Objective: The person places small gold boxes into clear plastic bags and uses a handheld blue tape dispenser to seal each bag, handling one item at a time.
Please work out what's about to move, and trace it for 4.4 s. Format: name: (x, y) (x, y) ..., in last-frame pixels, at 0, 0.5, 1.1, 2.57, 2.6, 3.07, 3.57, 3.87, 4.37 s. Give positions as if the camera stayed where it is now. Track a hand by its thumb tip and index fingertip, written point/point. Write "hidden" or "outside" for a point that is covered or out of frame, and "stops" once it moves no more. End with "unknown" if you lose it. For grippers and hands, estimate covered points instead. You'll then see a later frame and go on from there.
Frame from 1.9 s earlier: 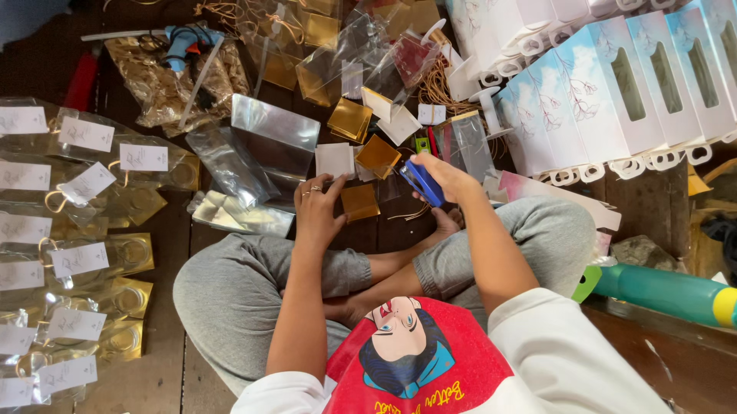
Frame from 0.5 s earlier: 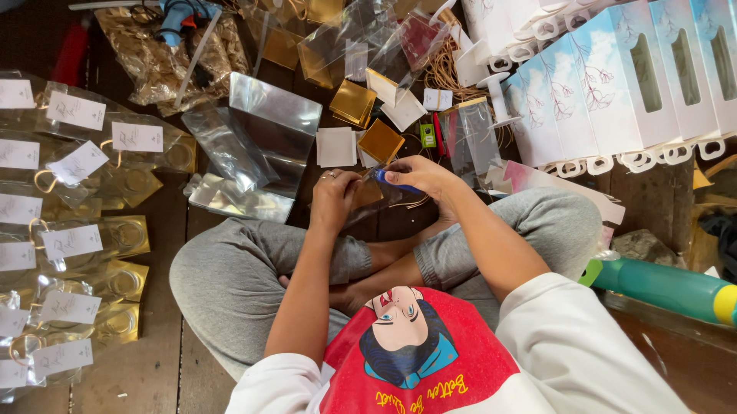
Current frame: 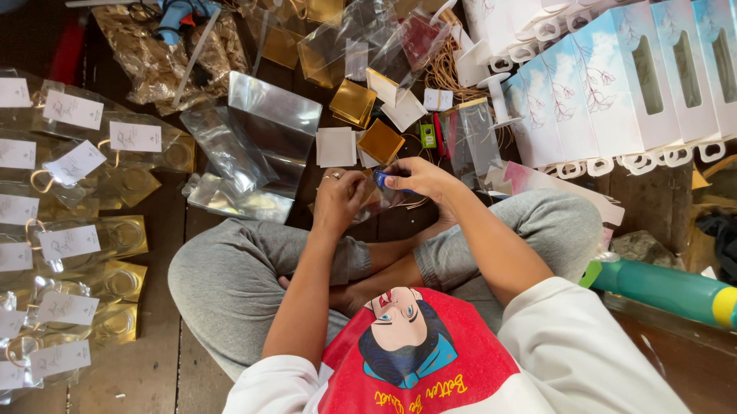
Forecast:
blue stapler-like dispenser: (389, 181) (395, 183) (386, 179) (385, 182) (386, 182) (433, 139) (385, 168) (406, 169) (404, 161)
clear plastic bag with card base: (371, 197) (368, 197) (368, 197) (368, 204) (368, 204) (333, 189) outside outside outside
left hand: (364, 183)/(364, 177) (363, 182)/(367, 176) (369, 179)/(369, 177) (374, 179)/(373, 180) (374, 180)/(373, 180) (352, 209)/(326, 162) outside (209, 73)/(181, 46) (416, 113)/(406, 99)
right hand: (381, 181)/(383, 174) (380, 180)/(384, 176) (381, 178)/(383, 177) (378, 180)/(379, 181) (379, 180)/(379, 180) (428, 130)/(428, 129) (382, 165)/(387, 160) (399, 179)/(418, 155) (399, 172)/(418, 144)

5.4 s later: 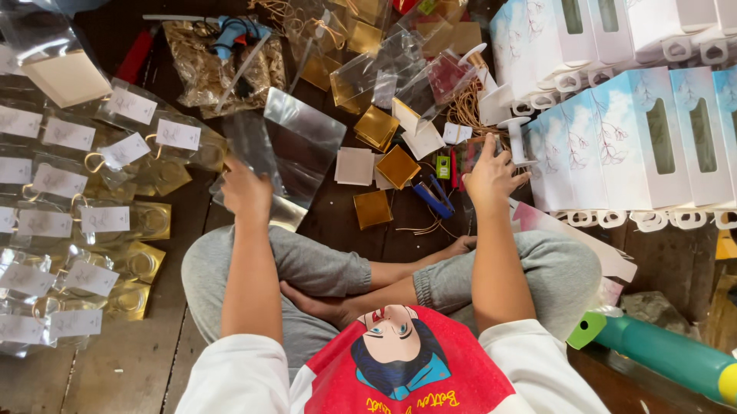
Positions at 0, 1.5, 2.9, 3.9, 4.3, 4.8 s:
stack of flat clear plastic bags: (250, 147) (328, 143) (214, 115) (230, 122) stops
clear plastic bag: hidden hidden (512, 142) (350, 173) (352, 158) (353, 159)
left hand: (268, 176)/(238, 164) (356, 186)/(319, 161) (239, 164)/(208, 151) (344, 166)/(363, 168) (298, 165)/(309, 150) (341, 168)/(345, 163)
right hand: (465, 177)/(493, 136) (357, 207)/(355, 202) (527, 126)/(521, 128) (366, 190)/(369, 195) (356, 202)/(369, 202) (374, 189)/(374, 172)

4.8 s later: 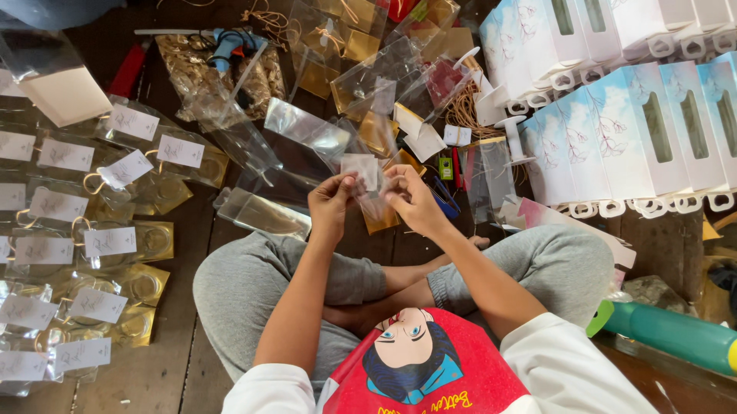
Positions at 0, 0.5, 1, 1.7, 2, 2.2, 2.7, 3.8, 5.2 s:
clear plastic bag: (363, 167) (383, 154) (379, 164) (377, 156) (376, 159) (376, 165) (376, 152) (358, 175) (365, 181)
left hand: (351, 176)/(353, 171) (374, 191)/(374, 185) (359, 180)/(371, 172) (355, 181)/(351, 175) (354, 178)/(357, 178) (349, 176)/(350, 180) (345, 172)/(345, 169) (370, 185)/(338, 158) (350, 183)/(326, 170)
right hand: (387, 195)/(386, 178) (393, 181)/(394, 174) (399, 187)/(394, 180) (413, 171)/(413, 166) (407, 177)/(401, 173) (408, 181)/(402, 178) (410, 178)/(412, 171) (370, 204)/(379, 180) (401, 200)/(400, 163)

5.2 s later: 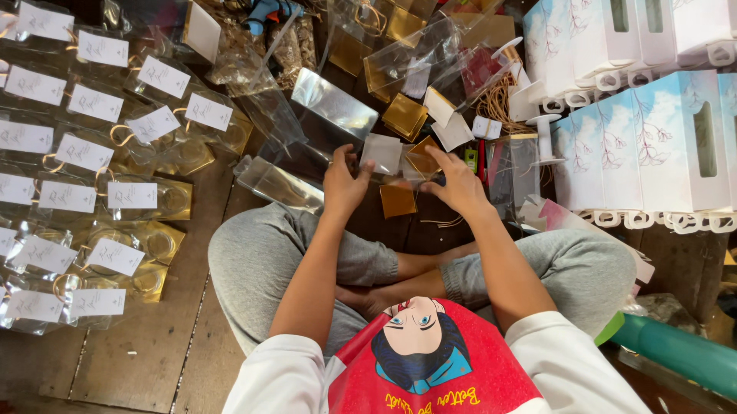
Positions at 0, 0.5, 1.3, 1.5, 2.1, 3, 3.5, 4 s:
clear plastic bag: (389, 163) (393, 164) (388, 140) (383, 127) (317, 141) (338, 142) (385, 133) (379, 134)
square gold card base: (398, 199) (398, 199) (398, 199) (398, 199) (388, 202) (408, 184) (380, 166) (384, 159)
left hand: (374, 163)/(351, 148) (377, 173)/(337, 144) (369, 154)/(347, 132) (382, 157)/(367, 141) (318, 147)/(322, 132) (343, 160)/(322, 126) (362, 167)/(355, 153) (359, 167)/(353, 160)
right hand: (423, 187)/(427, 149) (433, 158)/(432, 150) (430, 157)/(429, 148) (423, 158)/(419, 151) (389, 220)/(376, 184) (415, 180)/(417, 176) (385, 185)/(392, 181) (398, 171)/(397, 174)

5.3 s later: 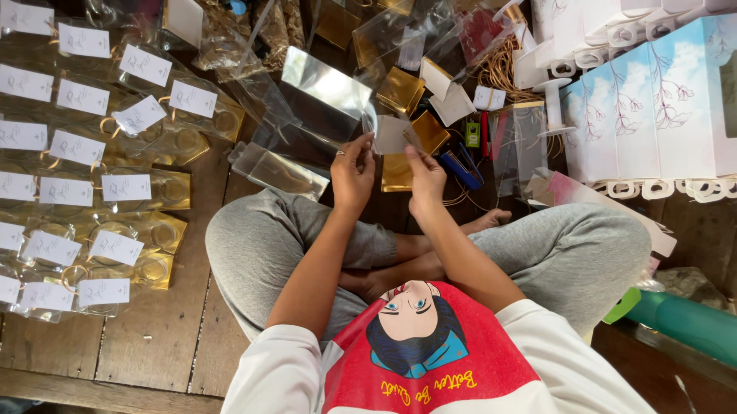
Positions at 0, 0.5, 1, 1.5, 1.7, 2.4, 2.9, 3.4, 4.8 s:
clear plastic bag: (386, 121) (383, 118) (368, 106) (366, 99) (367, 100) (374, 89) (373, 89) (348, 89) (340, 100)
square gold card base: (397, 170) (389, 155) (384, 139) (377, 132) (379, 133) (381, 125) (375, 126) (366, 131) (364, 146)
left hand: (365, 152)/(368, 132) (392, 156)/(374, 159) (381, 149)/(380, 153) (382, 148)/(375, 140) (375, 146)/(370, 141) (374, 147)/(370, 145) (375, 149)/(366, 139) (388, 155)/(376, 152) (390, 174)/(383, 158)
right hand: (406, 146)/(407, 147) (411, 145)/(410, 140) (398, 149)/(401, 143) (400, 147)/(412, 146) (399, 148)/(418, 145) (399, 147)/(419, 138) (394, 150)/(415, 139) (393, 157)/(415, 132) (396, 156)/(398, 147)

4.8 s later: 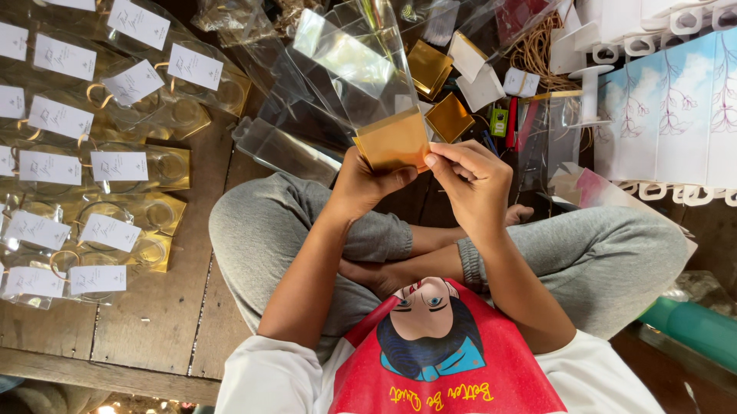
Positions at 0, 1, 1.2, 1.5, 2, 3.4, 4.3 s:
blue stapler-like dispenser: (488, 144) (472, 146) (474, 156) (467, 158) (430, 163) (434, 164) (424, 161)
clear plastic bag: (371, 86) (349, 84) (340, 84) (336, 82) (353, 90) (379, 75) (392, 72)
square gold card base: (393, 140) (375, 127) (368, 126) (367, 120) (387, 131) (409, 113) (420, 118)
left hand: (422, 176)/(416, 158) (405, 164)/(391, 142) (400, 155)/(385, 139) (404, 142)/(388, 134) (416, 156)/(406, 144) (400, 143)/(390, 148) (413, 151)/(399, 154)
right hand: (430, 155)/(433, 146) (468, 165)/(495, 143) (472, 166)/(498, 148) (462, 153)/(450, 141) (426, 163)/(421, 142) (429, 163)/(424, 148) (413, 168)/(417, 154)

